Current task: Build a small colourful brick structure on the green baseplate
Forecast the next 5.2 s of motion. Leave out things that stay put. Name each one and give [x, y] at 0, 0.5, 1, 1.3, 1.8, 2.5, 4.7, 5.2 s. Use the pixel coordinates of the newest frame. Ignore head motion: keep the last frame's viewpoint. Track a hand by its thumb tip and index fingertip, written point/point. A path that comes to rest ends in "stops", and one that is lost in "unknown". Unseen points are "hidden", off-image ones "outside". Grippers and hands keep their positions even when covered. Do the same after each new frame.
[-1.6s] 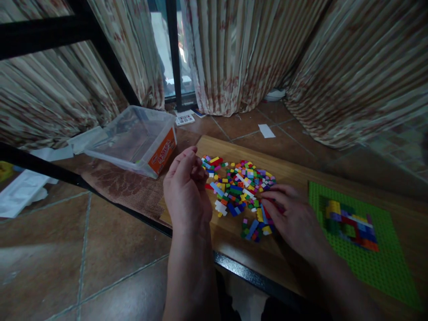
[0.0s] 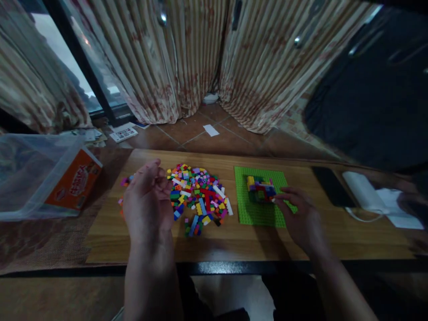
left hand: [159, 164]/[159, 165] [233, 178]/[229, 178] [241, 181]/[238, 182] [242, 182]/[241, 182] [246, 185]/[243, 186] [248, 186]/[247, 188] unknown
right hand: [278, 200]/[275, 201] [274, 195]/[270, 197] [274, 194]/[269, 196] [274, 195]/[268, 197] [273, 194]/[267, 197] [273, 195]/[272, 195] [193, 210]/[194, 210] [209, 203]/[205, 210]

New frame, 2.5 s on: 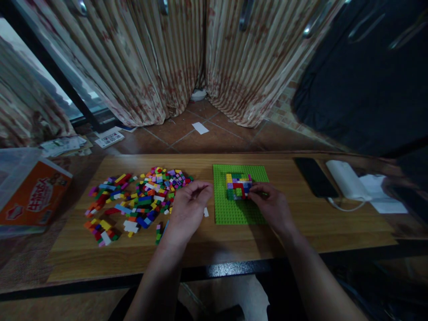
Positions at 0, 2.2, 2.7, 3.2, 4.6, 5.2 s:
right hand: [249, 192]/[249, 192] [164, 215]/[166, 216] [176, 208]/[174, 215] [255, 193]/[252, 196] [249, 198]/[246, 197] [250, 199]/[246, 197]

